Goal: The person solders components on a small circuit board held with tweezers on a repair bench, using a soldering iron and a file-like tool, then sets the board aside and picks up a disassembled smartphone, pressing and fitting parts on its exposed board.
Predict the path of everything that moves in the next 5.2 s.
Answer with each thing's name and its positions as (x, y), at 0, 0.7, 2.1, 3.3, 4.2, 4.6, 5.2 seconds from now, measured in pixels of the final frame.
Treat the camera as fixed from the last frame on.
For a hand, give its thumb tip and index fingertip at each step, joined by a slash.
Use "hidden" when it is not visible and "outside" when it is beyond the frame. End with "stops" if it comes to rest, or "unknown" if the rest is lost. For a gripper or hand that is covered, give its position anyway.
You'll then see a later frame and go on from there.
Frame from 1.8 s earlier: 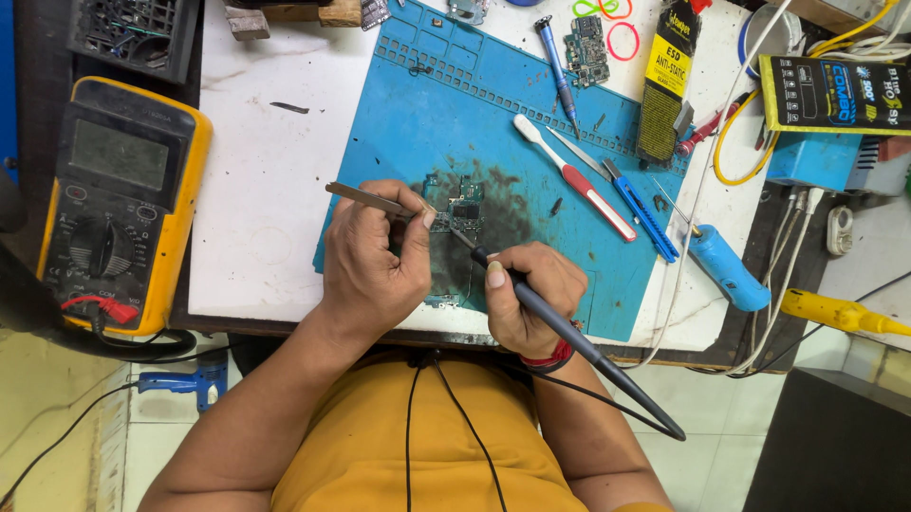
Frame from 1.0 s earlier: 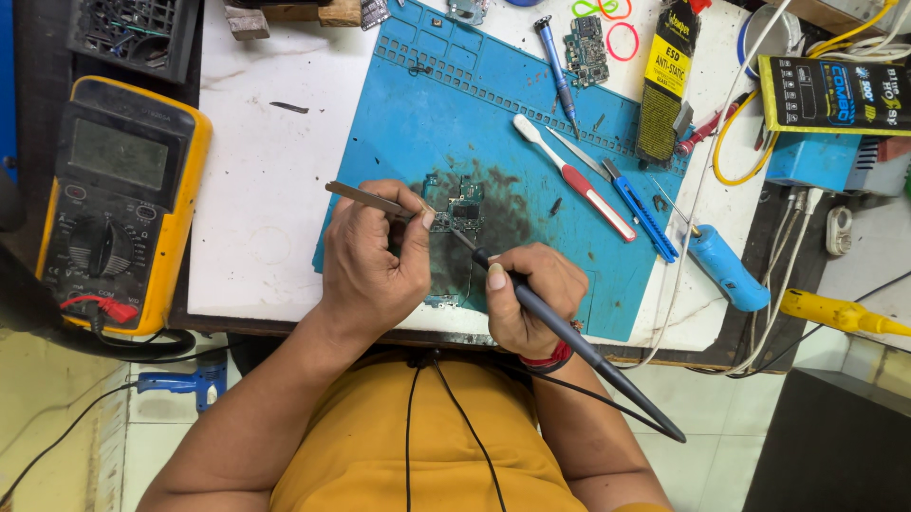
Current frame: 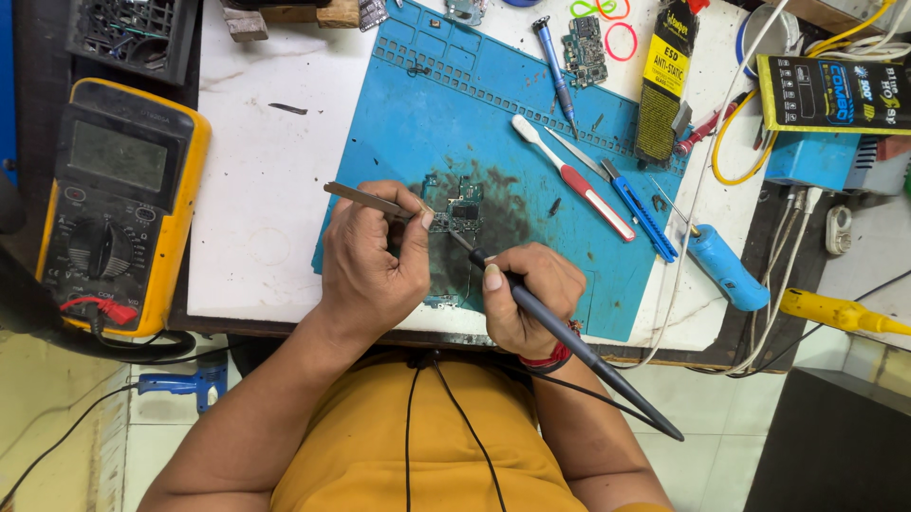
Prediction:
metal tweezers: (383, 203) (384, 203) (383, 204) (353, 196) (372, 203) (378, 205) (380, 206)
dark grey soldering iron: (557, 326) (556, 325) (554, 324) (490, 244) (559, 323) stops
left hand: (425, 214)/(416, 208) (426, 215)/(417, 209) (426, 214)/(416, 206) (406, 199)/(384, 183) (420, 208)/(406, 203) (428, 212)/(413, 207) (429, 213)/(414, 210)
right hand: (493, 263)/(498, 266) (493, 263)/(499, 267) (493, 260)/(500, 266) (458, 239)/(480, 197) (495, 263)/(501, 259) stops

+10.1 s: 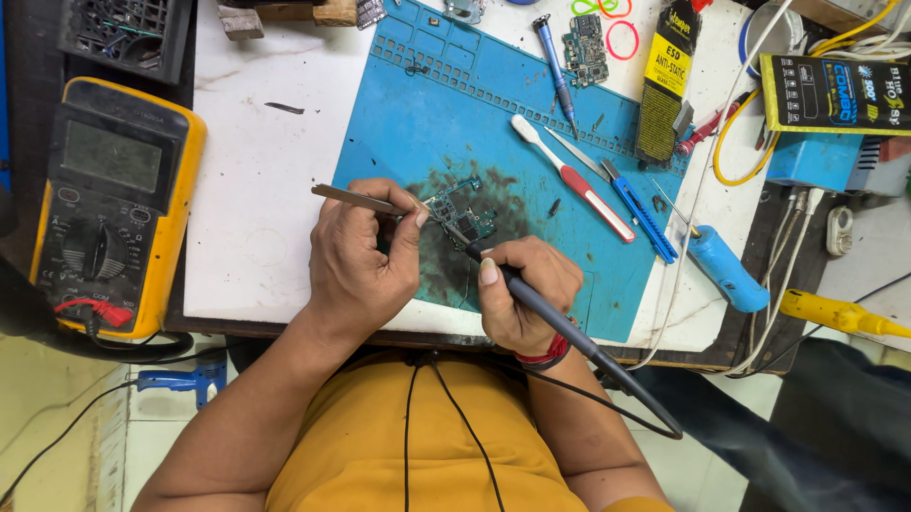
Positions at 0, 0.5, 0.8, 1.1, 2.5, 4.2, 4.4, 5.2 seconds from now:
metal tweezers: (373, 203) (372, 204) (372, 203) (372, 203) (354, 190) (339, 396) (335, 389) (341, 118)
left hand: (422, 210)/(408, 206) (422, 210)/(410, 205) (420, 209)/(408, 204) (421, 210)/(409, 205) (406, 196)/(386, 186) (395, 390)/(378, 375) (388, 382)/(375, 367) (362, 188)/(328, 144)

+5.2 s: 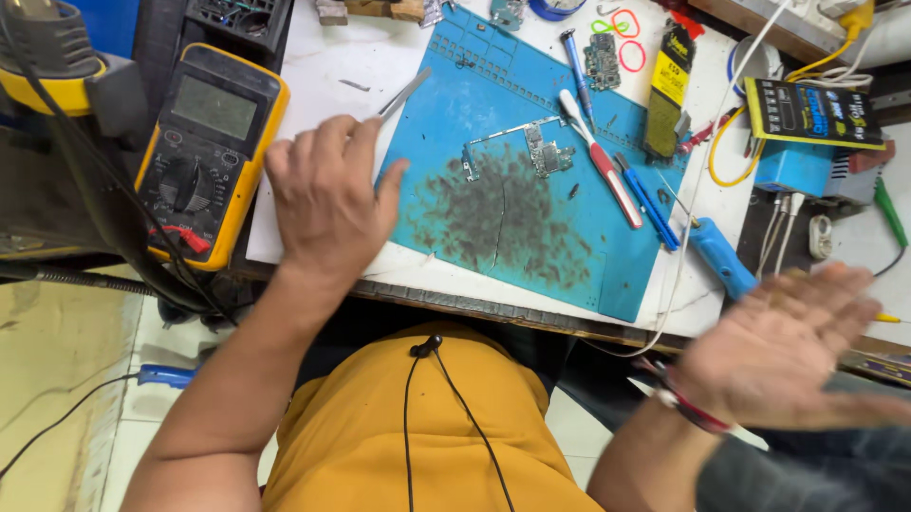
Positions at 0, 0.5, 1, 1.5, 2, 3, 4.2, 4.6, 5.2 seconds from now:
metal tweezers: (396, 102) (378, 125) stops
opened smartphone with orange flex cable: hidden (874, 306) (556, 253) (502, 213) (504, 218) (500, 216) stops
white charging cable: (680, 263) (680, 263) (680, 263) (680, 263) (672, 295) (747, 347) (711, 358) (716, 353) (721, 352)
left hand: (402, 171)/(378, 128) (497, 220)/(475, 141) (460, 218)/(463, 180) (438, 233)/(419, 183) (465, 254)/(459, 157) (564, 394)/(586, 352) (462, 252)/(452, 200) (456, 253)/(446, 155) (454, 256)/(446, 155)
right hand: (875, 356)/(885, 305) (904, 321)/(890, 294) (552, 252)/(530, 233) (546, 326)/(530, 307) (630, 359)/(657, 356) (696, 416)/(663, 387) (587, 259)/(593, 248) (584, 259)/(592, 248) (580, 258)/(583, 245)

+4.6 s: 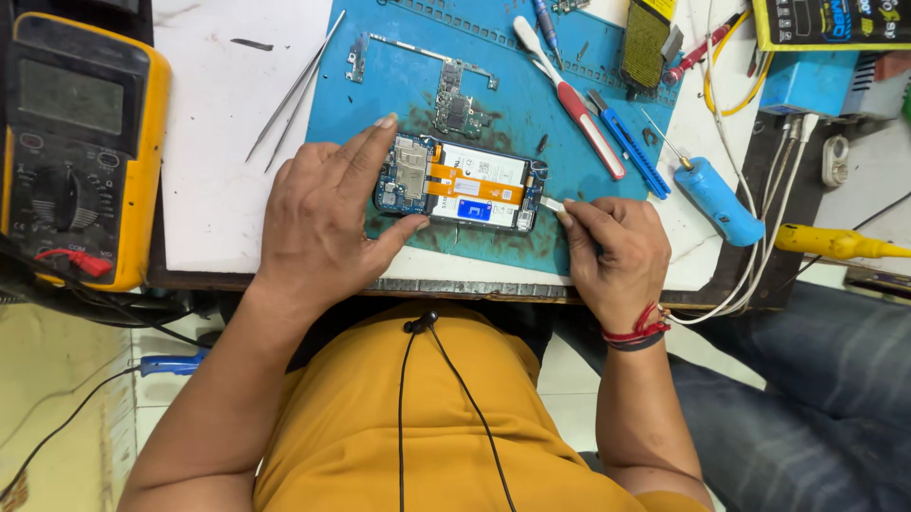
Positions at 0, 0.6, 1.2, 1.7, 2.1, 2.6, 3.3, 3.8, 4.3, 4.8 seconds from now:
opened smartphone with orange flex cable: (461, 183) (460, 187) (463, 188) (464, 187) (463, 189) (463, 189) (462, 186) (461, 185) (478, 191) (449, 224)
white charging cable: (712, 311) (717, 308) (695, 324) stops
left hand: (421, 227)/(387, 118) (419, 230)/(390, 117) (435, 240)/(416, 155) (441, 233)/(431, 173) (435, 232)/(429, 157) (438, 234)/(425, 128) (441, 234)/(439, 148) (445, 235)/(449, 126) (415, 261)/(379, 204) (463, 245)/(481, 233)
right hand: (565, 217)/(572, 205) (561, 216)/(562, 202) (493, 232)/(513, 200) (466, 234)/(487, 199) (514, 209)/(557, 174) (504, 213)/(528, 188) (468, 239)/(513, 181) (470, 231)/(510, 149) (475, 246)/(541, 185) (550, 251)/(589, 228)

